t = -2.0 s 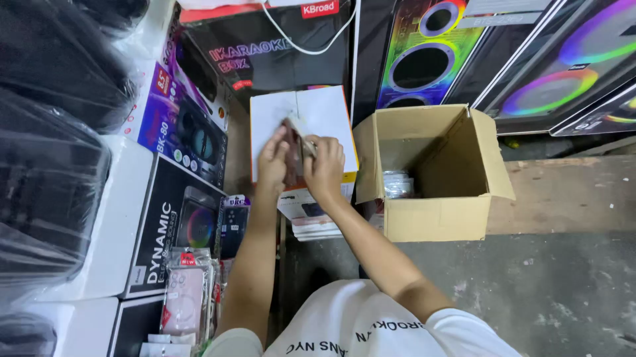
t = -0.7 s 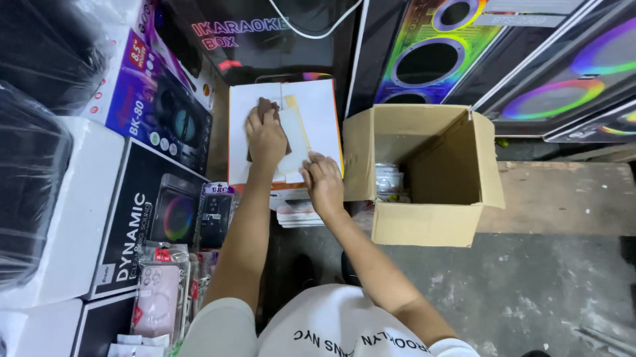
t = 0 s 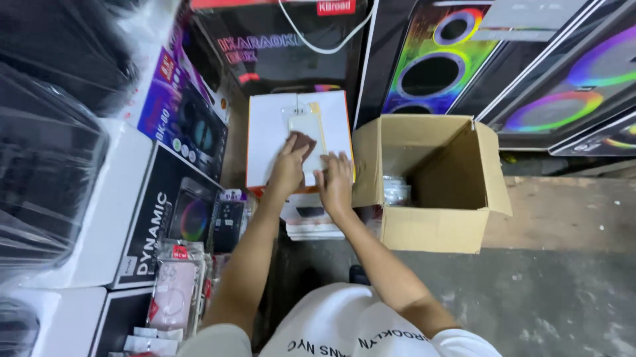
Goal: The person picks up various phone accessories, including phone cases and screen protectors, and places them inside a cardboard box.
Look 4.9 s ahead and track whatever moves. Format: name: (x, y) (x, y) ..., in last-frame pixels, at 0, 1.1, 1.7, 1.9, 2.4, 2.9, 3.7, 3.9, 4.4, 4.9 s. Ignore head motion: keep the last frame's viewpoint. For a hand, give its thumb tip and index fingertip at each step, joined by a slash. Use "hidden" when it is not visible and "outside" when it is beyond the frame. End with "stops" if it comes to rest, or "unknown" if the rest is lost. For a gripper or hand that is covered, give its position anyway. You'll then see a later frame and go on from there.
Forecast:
brown cleaning cloth: (301, 147) (297, 137) (289, 146) (293, 142) (269, 125) (323, 139) (288, 137) (304, 150) (272, 144) (286, 135)
white phone case in yellow-trimmed packet: (308, 134) (301, 131) (303, 140) (309, 133) (294, 130) (300, 124) (302, 131) (308, 132) (296, 136) (297, 133)
left hand: (300, 159)/(308, 145) (307, 148)/(306, 132) (294, 150)/(299, 136) (294, 143)/(296, 127) (264, 112)/(261, 96) (325, 146)/(334, 137) (298, 145)/(296, 129) (306, 160)/(311, 142) (270, 134)/(267, 117) (291, 138)/(296, 127)
right hand: (313, 172)/(321, 158) (310, 172)/(314, 161) (310, 175)/(314, 162) (311, 166)/(318, 151) (309, 151)/(290, 138) (317, 176)/(320, 169) (306, 171)/(311, 160) (314, 168)/(328, 142) (299, 178)/(304, 157) (302, 168)/(304, 158)

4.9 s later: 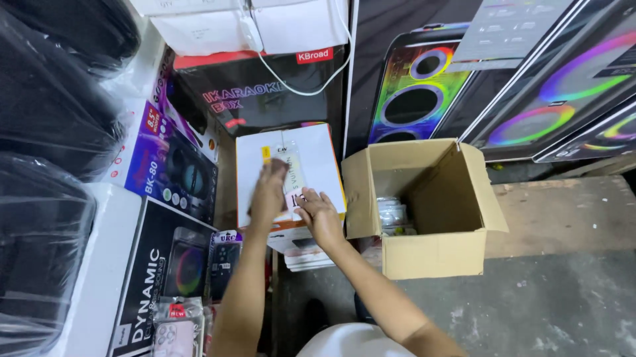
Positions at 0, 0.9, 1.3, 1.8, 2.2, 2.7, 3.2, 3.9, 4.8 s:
brown cleaning cloth: (275, 177) (282, 152) (274, 171) (303, 175) (275, 159) (268, 175) (275, 167) (248, 179) (244, 194)
white phone case in yellow-trimmed packet: (286, 177) (292, 181) (286, 178) (285, 165) (293, 172) (301, 174) (303, 172) (300, 164) (355, 191)
left hand: (280, 179)/(285, 167) (290, 155)/(296, 144) (278, 176)/(279, 159) (300, 180)/(317, 172) (282, 170)/(284, 153) (267, 170)/(265, 153) (291, 170)/(287, 154) (261, 186)/(259, 170) (393, 210)/(362, 195)
right hand: (295, 211)/(296, 200) (297, 212)/(298, 204) (292, 213)/(293, 201) (296, 210)/(298, 197) (300, 209)/(300, 194) (294, 224)/(303, 191) (301, 220)/(315, 192) (337, 205)/(347, 202) (452, 204)/(440, 182)

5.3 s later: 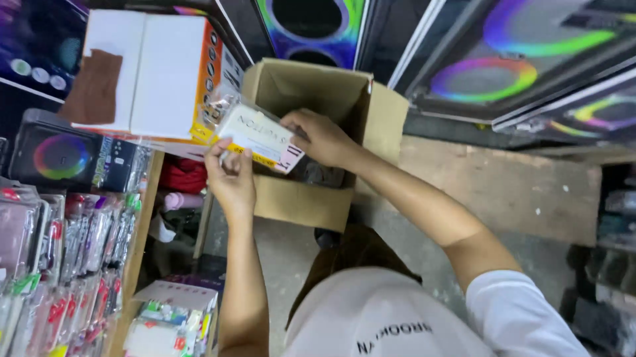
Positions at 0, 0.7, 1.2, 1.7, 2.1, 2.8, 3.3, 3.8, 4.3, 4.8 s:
brown cleaning cloth: (93, 89) (93, 89) (93, 89) (93, 89) (93, 89) (93, 89) (93, 89) (93, 89) (93, 89) (143, 64)
white phone case in yellow-trimmed packet: (253, 134) (298, 148) (316, 160) (318, 147) (311, 135) stops
dark phone case in purple-topped packet: (117, 165) (117, 165) (117, 165) (117, 165) (117, 165) (117, 165) (117, 165) (103, 146) (19, 119) (186, 70)
left hand: (248, 155)/(226, 143) (307, 140)/(288, 138) (316, 149)/(307, 156) (295, 135)/(289, 141) (274, 150)/(265, 143) (119, 196)/(123, 197) (136, 171)/(133, 171) (125, 170)/(132, 172) (59, 135)/(42, 124) (153, 86)/(142, 59)
right hand: (292, 140)/(282, 124) (321, 130)/(312, 125) (330, 141)/(333, 139) (307, 123)/(302, 119) (292, 122)/(266, 107) (171, 170)/(183, 178) (159, 179)/(157, 183) (121, 163)/(122, 169) (92, 155)/(96, 140) (207, 98)/(216, 89)

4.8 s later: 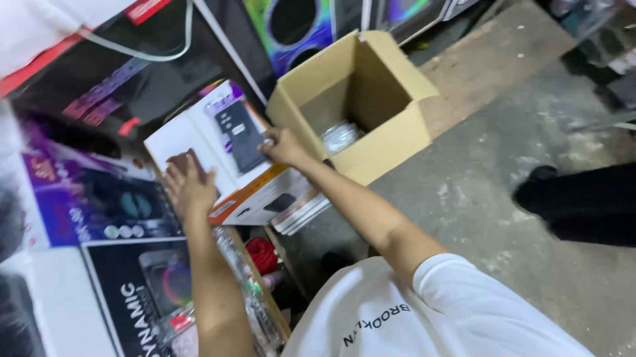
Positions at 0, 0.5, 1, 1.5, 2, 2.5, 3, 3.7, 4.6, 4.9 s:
brown cleaning cloth: (184, 169) (235, 118) (197, 116) (216, 97) (233, 135) (199, 167) (211, 133) (213, 131) (241, 133) (208, 132)
dark phone case in purple-topped packet: (238, 131) (219, 128) (209, 125) (219, 124) (219, 120) (215, 128) (213, 125) (217, 123) (218, 127) (219, 129)
left hand: (215, 170)/(189, 158) (243, 125)/(246, 112) (210, 118)/(205, 104) (227, 100)/(226, 85) (244, 145)/(238, 127) (183, 150)/(170, 137) (220, 128)/(209, 112) (228, 128)/(216, 114) (254, 130)/(258, 119) (217, 128)/(210, 111)
right hand: (260, 149)/(260, 139) (248, 151)/(246, 139) (228, 151)/(228, 142) (250, 142)/(247, 132) (249, 143)/(248, 132) (242, 161)/(238, 139) (240, 163)/(237, 143) (237, 156)/(243, 137) (240, 175)/(238, 163) (240, 169)/(231, 153)

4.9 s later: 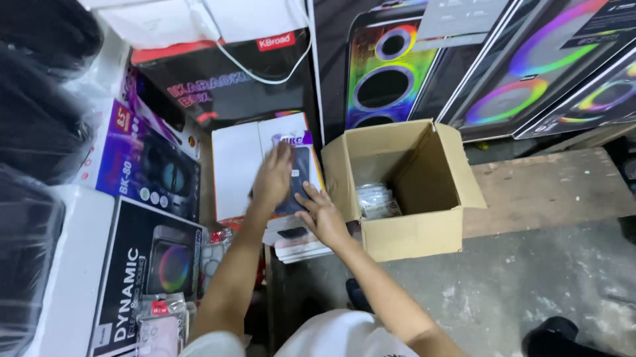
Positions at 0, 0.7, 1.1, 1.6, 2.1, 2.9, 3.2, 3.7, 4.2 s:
brown cleaning cloth: (278, 164) (269, 175) (281, 152) (293, 211) (273, 182) (278, 160) (282, 176) (273, 163) (280, 222)
dark phone case in purple-topped packet: (294, 174) (295, 172) (296, 173) (295, 173) (286, 175) (292, 170) (284, 160) (288, 167) (289, 176)
left hand: (289, 165)/(290, 147) (282, 168)/(287, 150) (295, 154)/(293, 137) (289, 194)/(289, 174) (273, 169)/(271, 149) (286, 146)/(286, 136) (307, 169)/(310, 153) (290, 160)/(284, 142) (275, 194)/(272, 176)
right hand: (296, 215)/(293, 196) (300, 212)/(297, 194) (303, 211)/(298, 193) (303, 206)/(301, 189) (298, 212)/(299, 197) (297, 206)/(299, 192) (294, 203)/(297, 195) (294, 204)/(298, 193) (288, 210)/(278, 189)

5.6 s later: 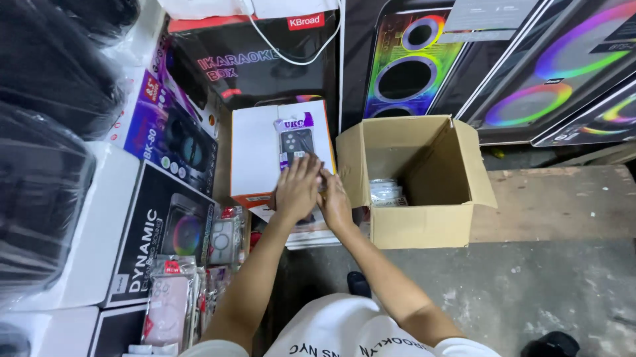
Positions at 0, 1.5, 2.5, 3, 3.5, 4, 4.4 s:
brown cleaning cloth: (303, 174) (280, 184) (294, 150) (283, 138) (257, 170) (254, 168) (274, 175)
dark phone case in purple-topped packet: (296, 154) (282, 154) (309, 156) (306, 156) (303, 155) (343, 167) (398, 158)
left hand: (318, 180)/(319, 161) (290, 186)/(294, 168) (313, 129)/(313, 122) (310, 114)/(305, 105) (268, 153)/(261, 139) (274, 155)/(261, 138) (371, 176)/(360, 166)
right hand: (314, 193)/(322, 171) (299, 194)/(297, 178) (319, 193)/(320, 174) (312, 192)/(314, 172) (314, 197)/(316, 177) (361, 191)/(366, 173) (427, 179)/(422, 158)

